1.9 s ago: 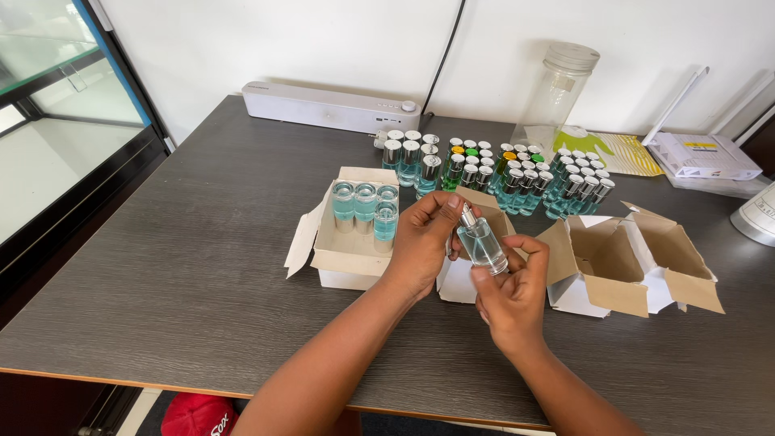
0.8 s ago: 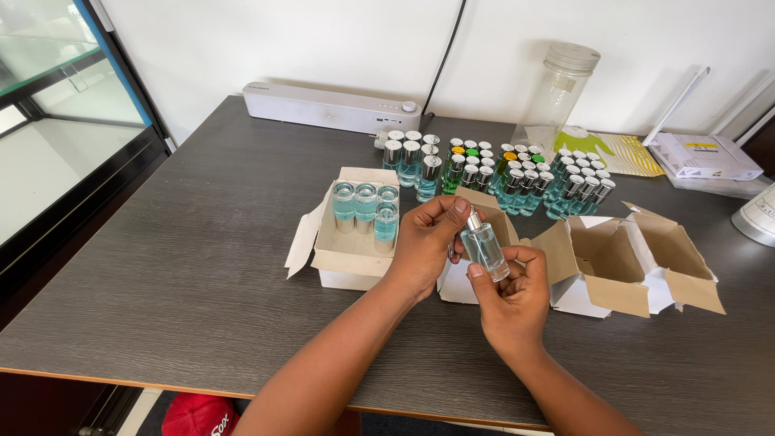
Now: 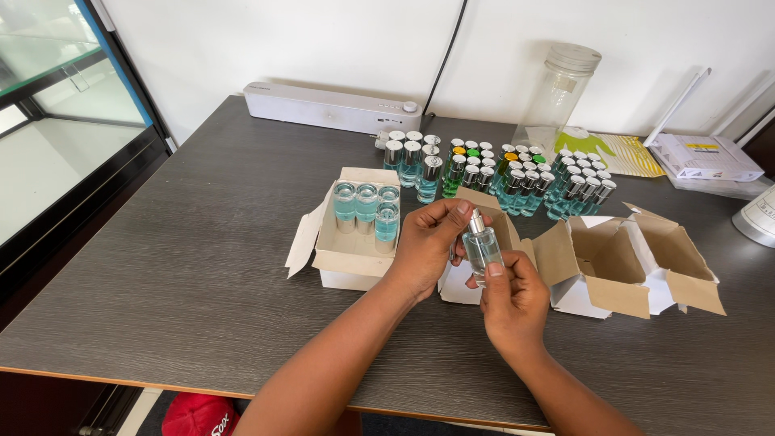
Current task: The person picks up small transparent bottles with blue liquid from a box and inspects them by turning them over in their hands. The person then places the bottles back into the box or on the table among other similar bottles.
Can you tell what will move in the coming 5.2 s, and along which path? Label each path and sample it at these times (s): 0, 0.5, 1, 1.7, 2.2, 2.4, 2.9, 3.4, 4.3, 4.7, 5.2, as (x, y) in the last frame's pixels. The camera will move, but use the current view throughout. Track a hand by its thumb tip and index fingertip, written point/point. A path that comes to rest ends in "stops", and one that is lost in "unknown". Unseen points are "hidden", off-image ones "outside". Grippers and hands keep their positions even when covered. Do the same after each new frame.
right hand: (495, 263)/(482, 266) (505, 261)/(478, 272) (486, 264)/(518, 255) (474, 266)/(513, 258) (485, 264)/(504, 259) (487, 263)/(499, 260) (501, 262)/(489, 270) (524, 260)/(477, 271) (481, 269)/(499, 253) (489, 265)/(491, 255) (500, 263)/(484, 268)

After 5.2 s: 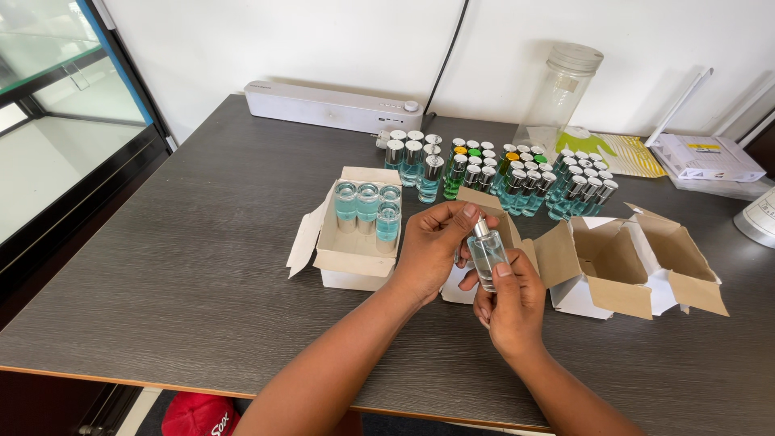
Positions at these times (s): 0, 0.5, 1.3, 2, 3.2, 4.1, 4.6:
left hand: (479, 206)/(489, 214) (480, 210)/(488, 220) (471, 200)/(481, 208) (474, 202)/(484, 212) (479, 208)/(472, 218) (478, 208)/(484, 221) (476, 206)/(493, 218)
right hand: (502, 263)/(485, 268) (514, 259)/(475, 269) (480, 268)/(496, 252) (501, 259)/(477, 269) (473, 268)/(505, 257) (487, 266)/(496, 261) (494, 263)/(492, 264)

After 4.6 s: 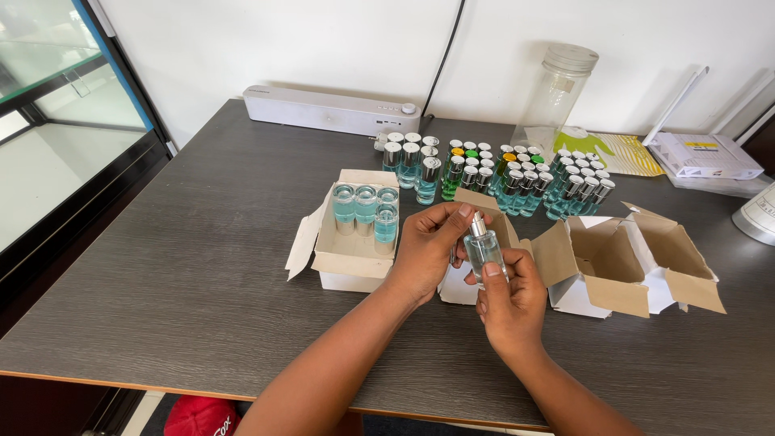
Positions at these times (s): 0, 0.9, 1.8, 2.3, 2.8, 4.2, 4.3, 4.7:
left hand: (471, 207)/(488, 218) (473, 211)/(475, 215) (469, 207)/(482, 217) (468, 206)/(488, 220) (470, 208)/(482, 226) (463, 201)/(474, 211) stops
right hand: (490, 263)/(488, 264) (470, 268)/(498, 255) (490, 263)/(485, 264) (499, 261)/(476, 268) (511, 260)/(471, 271) (508, 257)/(477, 269) (513, 258)/(476, 269) (513, 257)/(481, 258)

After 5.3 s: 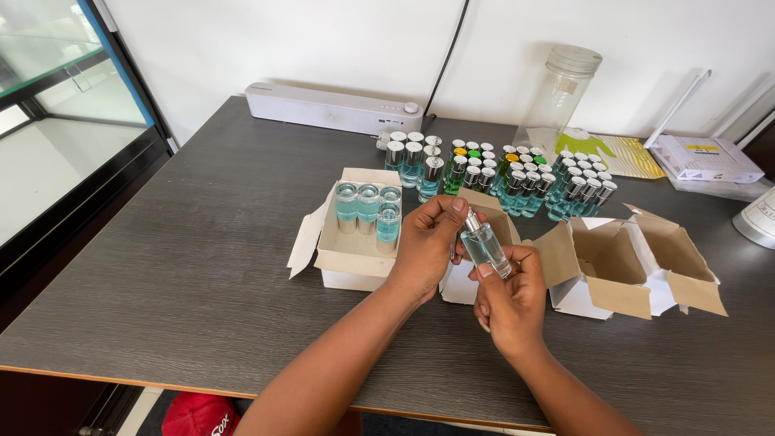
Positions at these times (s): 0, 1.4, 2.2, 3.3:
glass perfume bottle with blue liquid: (483, 247) (489, 250) (487, 249) (501, 241)
silver bottle cap: hidden (452, 224) (463, 204) (488, 211)
left hand: (464, 199)/(475, 212) (442, 214)/(453, 194) (472, 206)/(460, 186) (476, 213)/(457, 191)
right hand: (487, 266)/(496, 256) (523, 256)/(481, 271) (517, 257)/(481, 271) (529, 249)/(498, 262)

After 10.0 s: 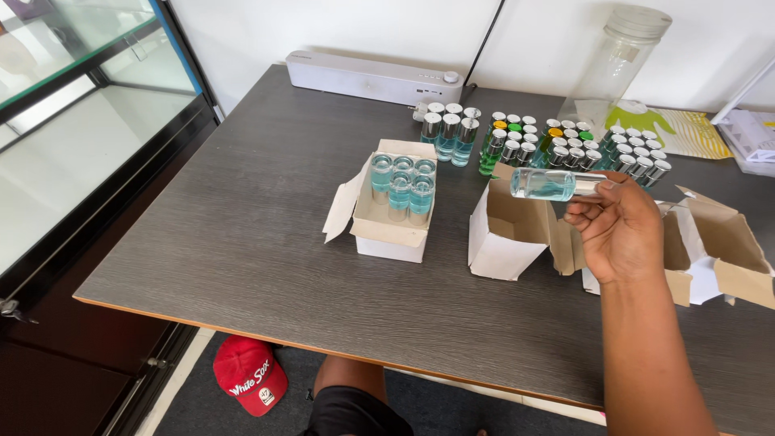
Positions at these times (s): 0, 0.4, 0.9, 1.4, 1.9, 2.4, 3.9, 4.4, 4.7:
glass perfume bottle with blue liquid and silver cap: (557, 185) (554, 186) (543, 193) (524, 170) (535, 175) (529, 183) (510, 196) stops
left hand: outside (512, 234)/(539, 232) (542, 209)/(542, 171) (534, 170)/(504, 143) (498, 158)/(520, 146) (507, 178)/(511, 149) (505, 165)/(492, 152) (500, 164)/(495, 151) (494, 161)/(494, 149)
right hand: (606, 189)/(605, 177) (597, 196)/(582, 182) (567, 169)/(575, 151) (523, 201)/(532, 176) (523, 204)/(537, 184) (517, 210)/(533, 185) (503, 225)/(531, 210) (508, 223)/(530, 214) (509, 224)/(523, 215)

